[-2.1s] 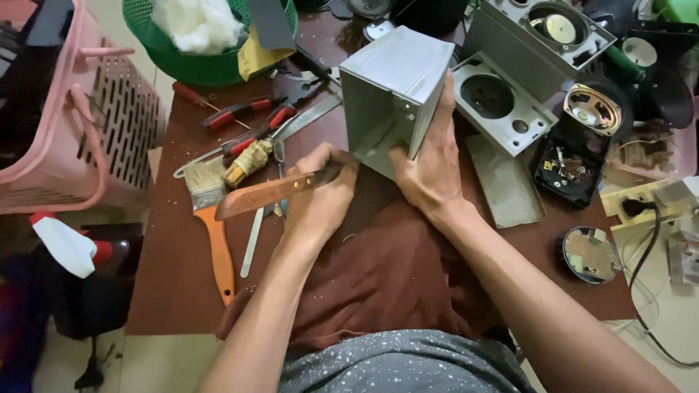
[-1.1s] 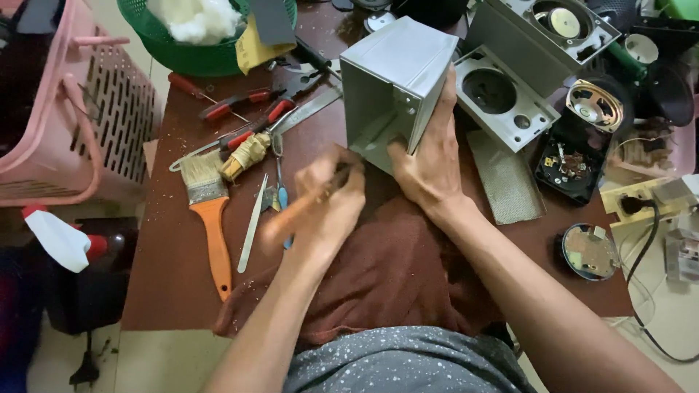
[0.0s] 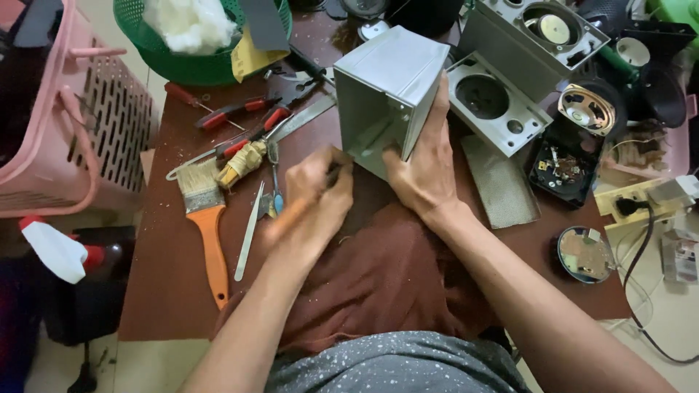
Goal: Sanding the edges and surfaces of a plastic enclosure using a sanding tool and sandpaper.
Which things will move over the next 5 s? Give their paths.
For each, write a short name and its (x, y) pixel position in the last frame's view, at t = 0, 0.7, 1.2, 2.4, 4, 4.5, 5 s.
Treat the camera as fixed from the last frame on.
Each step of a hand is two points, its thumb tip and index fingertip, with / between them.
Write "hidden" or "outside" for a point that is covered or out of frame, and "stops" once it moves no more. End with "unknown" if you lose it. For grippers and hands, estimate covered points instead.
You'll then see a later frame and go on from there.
wooden-handled knife: (310, 198) (331, 207) (336, 215) (312, 186) (318, 207) (328, 215) (330, 212)
left hand: (341, 159)/(349, 167) (349, 169)/(357, 170) (352, 173)/(365, 163) (336, 161)/(351, 162) (343, 191)/(342, 193) (353, 177)/(362, 175) (350, 174)/(360, 170)

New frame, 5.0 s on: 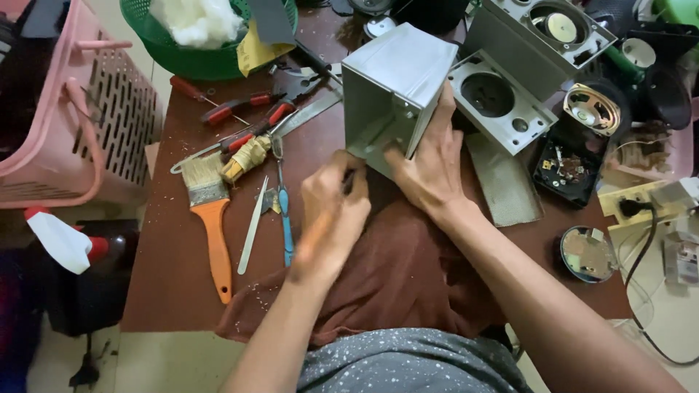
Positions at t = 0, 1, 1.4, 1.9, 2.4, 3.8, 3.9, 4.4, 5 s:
wooden-handled knife: (333, 207) (339, 215) (324, 203) (323, 206) (256, 157) (283, 156) stops
small piece of sandpaper: (271, 201) (271, 201) (271, 201) (271, 201) hidden (275, 167) (303, 167) (352, 148) (351, 140)
left hand: (353, 170)/(363, 167) (357, 177)/(367, 176) (349, 175)/(357, 171) (357, 174)/(363, 170) (300, 93)/(313, 115) (264, 167)/(268, 168) (294, 162)/(291, 159) (349, 163)/(352, 141) (351, 153)/(356, 146)
right hand: (387, 149)/(443, 68) (379, 155)/(419, 107) (381, 155)/(418, 103) (381, 157)/(417, 104) (386, 149)/(431, 100) (388, 151)/(432, 96) (388, 151)/(432, 95) (388, 149)/(434, 92) (390, 151)/(437, 91)

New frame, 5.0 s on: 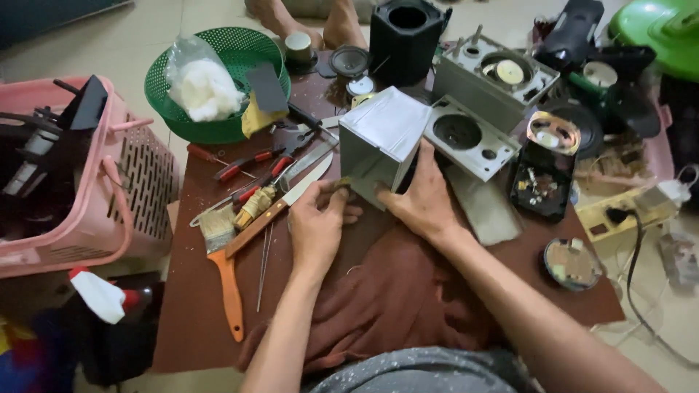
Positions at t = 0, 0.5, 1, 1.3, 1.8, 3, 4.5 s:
small piece of sandpaper: (343, 182) (354, 178) (357, 183) (363, 181) (344, 193) (356, 191) (350, 182)
left hand: (344, 193)/(348, 187) (351, 184)/(357, 196) (354, 192)/(356, 201) (358, 191)/(363, 192) (346, 195)/(351, 207) (372, 198)/(349, 193) (358, 188)/(353, 178)

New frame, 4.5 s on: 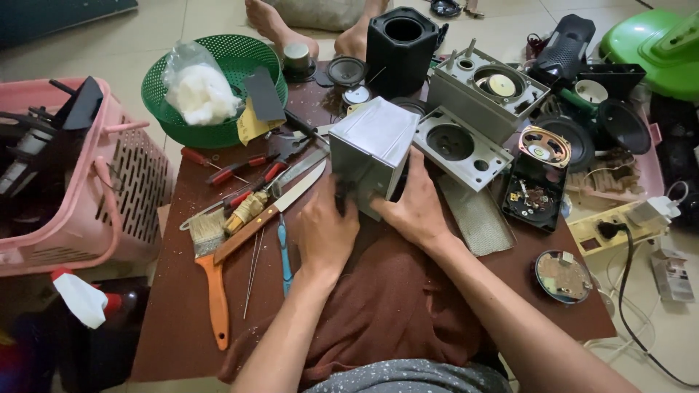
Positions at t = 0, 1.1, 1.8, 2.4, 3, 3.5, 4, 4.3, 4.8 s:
small piece of sandpaper: (343, 189) (349, 185) (338, 187) (336, 191) (347, 198) (353, 201) (359, 205) (357, 206) (342, 198)
left hand: (351, 196)/(347, 185) (354, 206)/(354, 196) (346, 207)/(345, 195) (342, 208)/(342, 205) (343, 214)/(349, 208) (348, 220)/(351, 217) (353, 225)/(350, 224) (355, 224)/(355, 226) (344, 212)/(343, 218)

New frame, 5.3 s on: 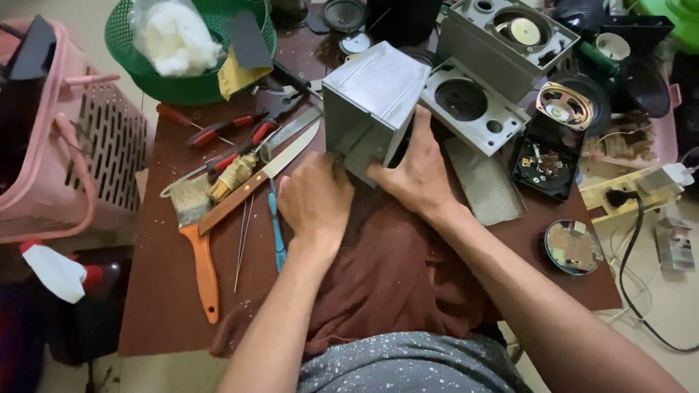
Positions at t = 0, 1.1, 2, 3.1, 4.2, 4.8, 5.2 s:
small piece of sandpaper: (336, 159) (322, 165) (331, 164) (331, 153) (332, 155) (317, 171) (323, 171)
left hand: (340, 170)/(342, 178) (317, 168)/(311, 160) (338, 170)/(324, 157) (338, 173)/(341, 170) (336, 175)/(341, 173) (317, 173)/(323, 170) (325, 184)/(329, 171)
right hand: (371, 160)/(402, 102) (371, 160)/(403, 103) (371, 160)/(402, 102) (372, 159)/(402, 104) (368, 158)/(399, 102) (374, 144)/(402, 96) (373, 163)/(411, 94)

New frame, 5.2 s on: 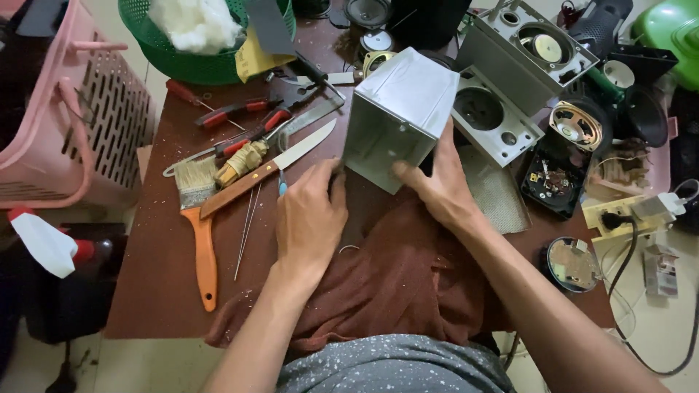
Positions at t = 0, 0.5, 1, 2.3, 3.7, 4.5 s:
small piece of sandpaper: (337, 168) (346, 152) (343, 160) (383, 185) (381, 166) (357, 169)
left hand: (338, 181)/(344, 169) (353, 167)/(349, 168) (349, 191)/(351, 178) (363, 205)/(369, 204) (374, 194)/(366, 192) (352, 188)/(356, 186)

